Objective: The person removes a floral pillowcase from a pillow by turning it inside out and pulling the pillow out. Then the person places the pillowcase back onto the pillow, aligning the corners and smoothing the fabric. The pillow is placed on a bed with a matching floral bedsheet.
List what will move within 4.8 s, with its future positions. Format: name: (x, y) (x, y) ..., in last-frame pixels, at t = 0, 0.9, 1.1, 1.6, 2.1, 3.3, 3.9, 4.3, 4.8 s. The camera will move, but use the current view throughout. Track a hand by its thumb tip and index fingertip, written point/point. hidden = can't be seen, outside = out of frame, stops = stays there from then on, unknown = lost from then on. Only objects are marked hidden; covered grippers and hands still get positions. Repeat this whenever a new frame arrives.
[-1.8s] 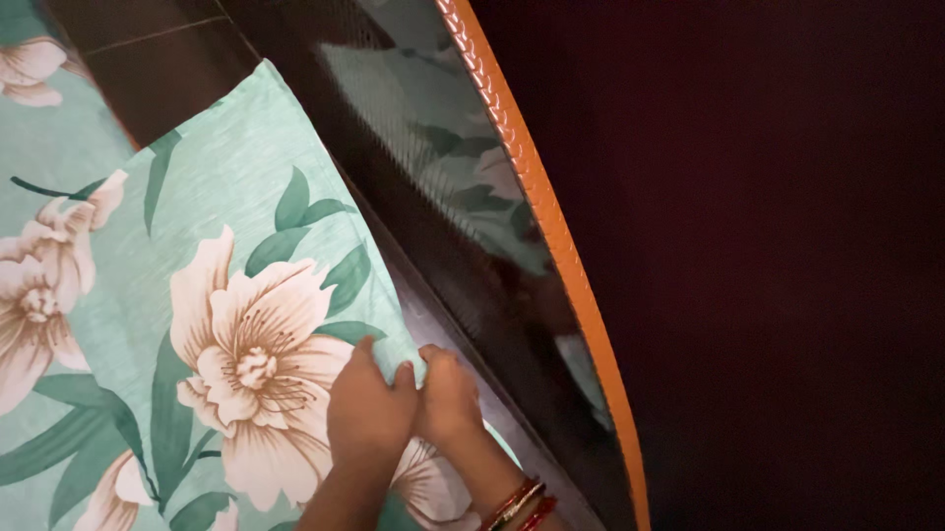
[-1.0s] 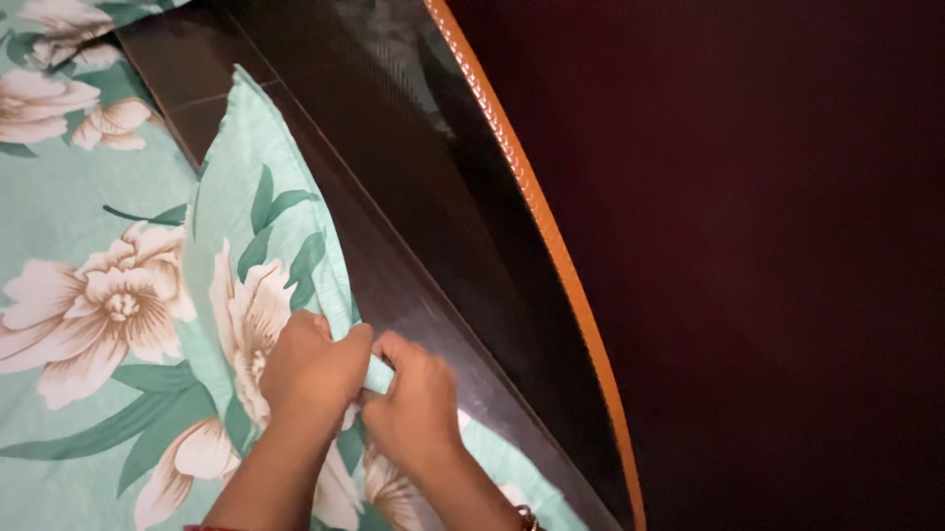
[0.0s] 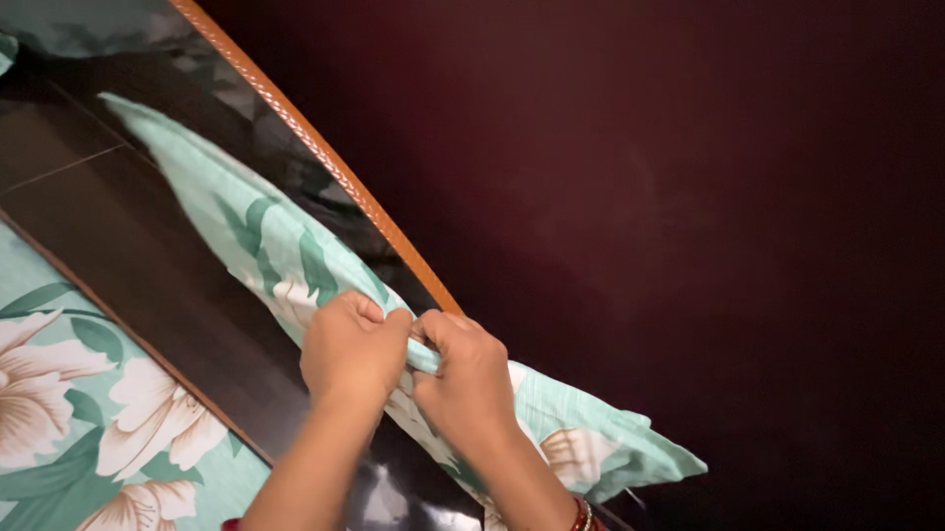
mint green floral pillowcase: (303, 273) (331, 301) (339, 309) (330, 311) (338, 316) (328, 451) (328, 451) (328, 451) (331, 390)
left hand: (402, 318)/(383, 330) (436, 295)/(417, 302) (443, 301)/(427, 306) (428, 310)/(411, 297) (424, 319)/(415, 290) (371, 410)/(386, 347) (210, 496)/(228, 396) (161, 527)/(172, 416) (402, 453)/(402, 388)
right hand: (424, 361)/(422, 343) (446, 332)/(441, 299) (448, 330)/(458, 289) (434, 329)/(464, 285) (440, 320)/(462, 276) (391, 423)/(386, 359) (228, 522)/(208, 431) outside/(166, 444) (426, 442)/(465, 362)

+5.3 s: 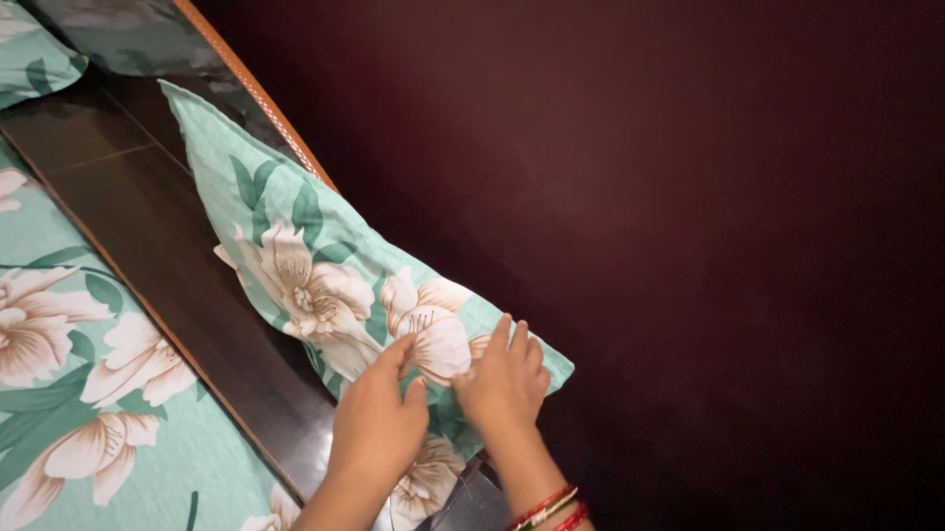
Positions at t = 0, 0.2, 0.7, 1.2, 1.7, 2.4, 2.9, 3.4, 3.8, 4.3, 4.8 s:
mint green floral pillowcase: (362, 302) (353, 304) (298, 290) (184, 433) hidden outside outside outside hidden outside hidden
left hand: (421, 382)/(408, 338) (424, 387)/(408, 335) (389, 440)/(330, 351) (69, 355)/(78, 301) outside outside outside outside outside outside outside
right hand: (454, 378)/(510, 307) (441, 391)/(492, 351) (337, 326)/(341, 327) (158, 344)/(186, 238) outside outside outside outside outside outside outside

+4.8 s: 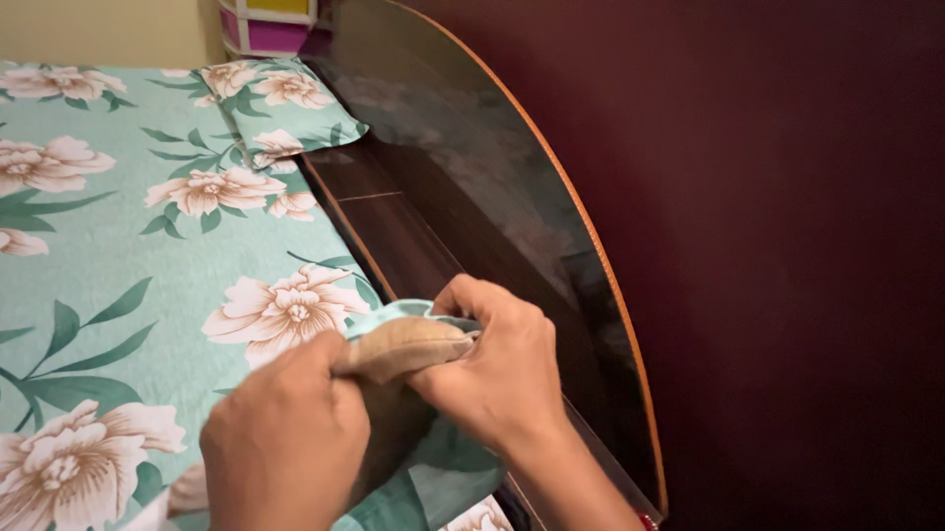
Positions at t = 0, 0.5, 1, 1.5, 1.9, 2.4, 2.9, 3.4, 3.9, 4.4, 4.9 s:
mint green floral pillowcase: (443, 472) (207, 384) (242, 351) (252, 343) (296, 341) (326, 449) (331, 452) (328, 438) (336, 453) (346, 465) (362, 473)
tan pillow: (391, 391) (206, 470) (366, 402) (376, 390) (360, 394) (341, 387) (336, 367) (357, 366) (491, 354) (494, 360) (499, 366)
left hand: (335, 377)/(341, 364) (426, 323)/(431, 321) (366, 414)/(297, 408) (376, 383)/(340, 399) (343, 371)/(295, 411) (281, 362)/(227, 379) (294, 346)/(249, 368) (240, 353)/(208, 336) (254, 336)/(245, 362) (238, 368)/(218, 350) (246, 364)/(219, 360)
right hand: (407, 362)/(441, 333) (475, 368)/(464, 289) (472, 355)/(458, 335) (389, 367)/(386, 363) (385, 396)/(370, 378) (381, 380)/(386, 368) (347, 392)/(363, 391) (359, 376)/(367, 368) (281, 361)/(305, 358) (282, 392)/(310, 383) (301, 383)/(301, 404)

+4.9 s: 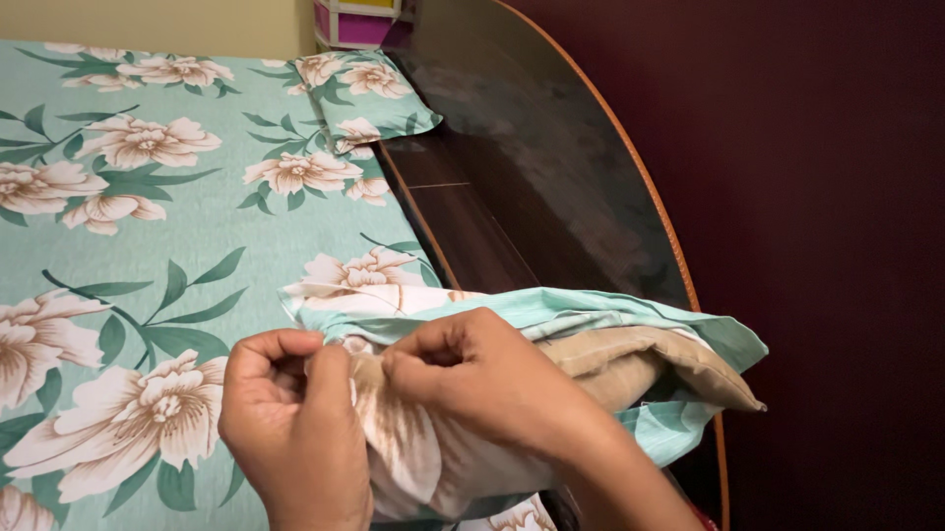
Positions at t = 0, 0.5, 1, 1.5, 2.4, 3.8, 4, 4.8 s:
mint green floral pillowcase: (436, 457) (429, 457) (423, 459) (433, 430) (448, 311) (285, 372) (289, 371) (244, 393)
tan pillow: (576, 366) (584, 371) (571, 357) (543, 330) (478, 340) (276, 448) (274, 453) (413, 408)
left hand: (333, 344)/(311, 338) (330, 358)/(293, 349) (368, 378)/(359, 324) (377, 394)/(392, 322) (423, 408)/(373, 337) (446, 393)/(444, 365) (435, 370)/(428, 350) (409, 352)/(392, 349)
right hand: (385, 366)/(382, 386) (387, 385)/(404, 373) (369, 348)/(390, 329) (401, 402)/(419, 347) (432, 513)/(445, 464) (465, 392)/(451, 374) (465, 430)/(441, 332) (437, 448)/(436, 361)

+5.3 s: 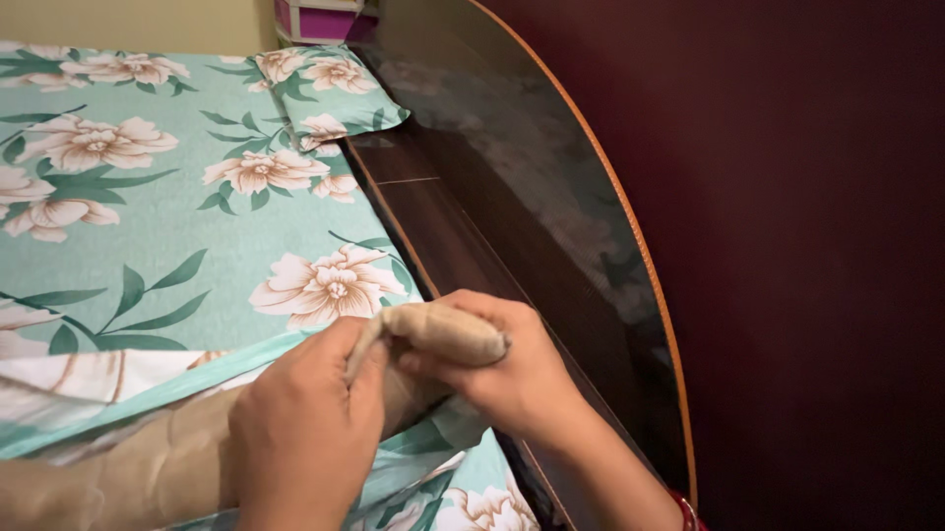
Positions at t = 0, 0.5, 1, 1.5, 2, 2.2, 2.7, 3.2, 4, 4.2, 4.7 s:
mint green floral pillowcase: (214, 381) (377, 421) (389, 423) (367, 440) (381, 453) (373, 430) (383, 424) (401, 455) (401, 452) (396, 495) (386, 413)
tan pillow: (384, 391) (368, 361) (371, 368) (378, 371) (393, 366) (393, 361) (411, 355) (484, 334) (454, 355) (456, 376) (560, 466)
left hand: (381, 343)/(372, 345) (400, 381)/(360, 348) (381, 407)/(329, 357) (372, 407)/(332, 389) (387, 397)/(330, 379) (354, 377)/(282, 375) (333, 348)/(300, 362) (396, 358)/(367, 340) (330, 425)/(325, 423) (324, 473)/(324, 450) (437, 452)/(435, 429)
right hand: (411, 371)/(411, 334) (468, 354)/(479, 291) (464, 353)/(455, 346) (434, 378)/(437, 370) (412, 413)/(401, 391) (429, 365)/(416, 354) (452, 351)/(456, 345) (389, 429)/(388, 371) (441, 319)/(449, 321) (471, 261)/(463, 278) (400, 349)/(408, 357)

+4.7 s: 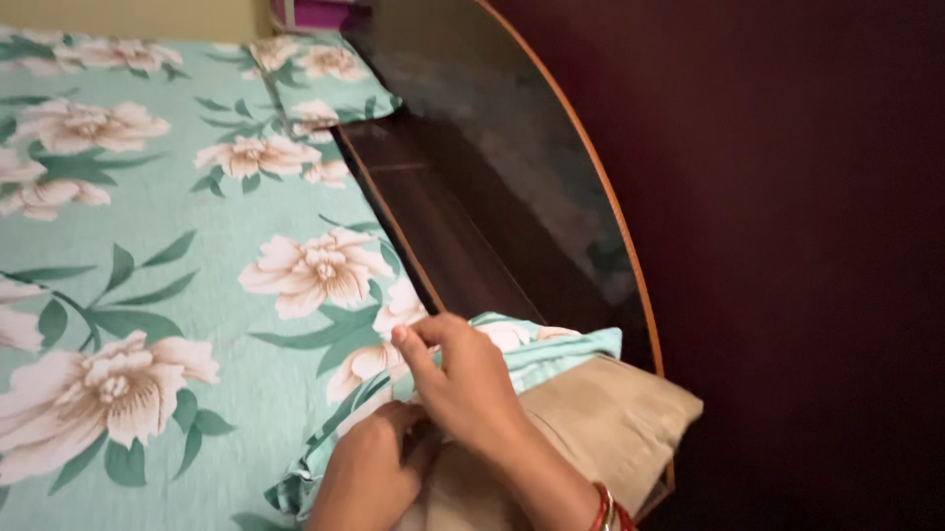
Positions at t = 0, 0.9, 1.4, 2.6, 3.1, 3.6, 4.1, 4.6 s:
mint green floral pillowcase: (384, 398) (437, 376) (428, 369) (367, 440) (379, 473) (355, 454) (345, 457) (344, 457)
tan pillow: (554, 450) (481, 487) (442, 474) (19, 499) (109, 445) (70, 462) (1, 495) (63, 472)
left hand: (434, 436)/(432, 414) (364, 385)/(358, 384) (344, 387)/(332, 369) (195, 383)/(200, 378) (340, 443)/(344, 418) (292, 430)/(290, 408) (260, 435)/(225, 419) (282, 465)/(310, 411)
right hand: (398, 335)/(406, 343) (475, 402)/(464, 353) (512, 344)/(529, 346) (384, 379)/(386, 348) (372, 387)/(379, 368) (381, 410)/(384, 373) (387, 420)/(387, 407) (376, 421)/(324, 367)

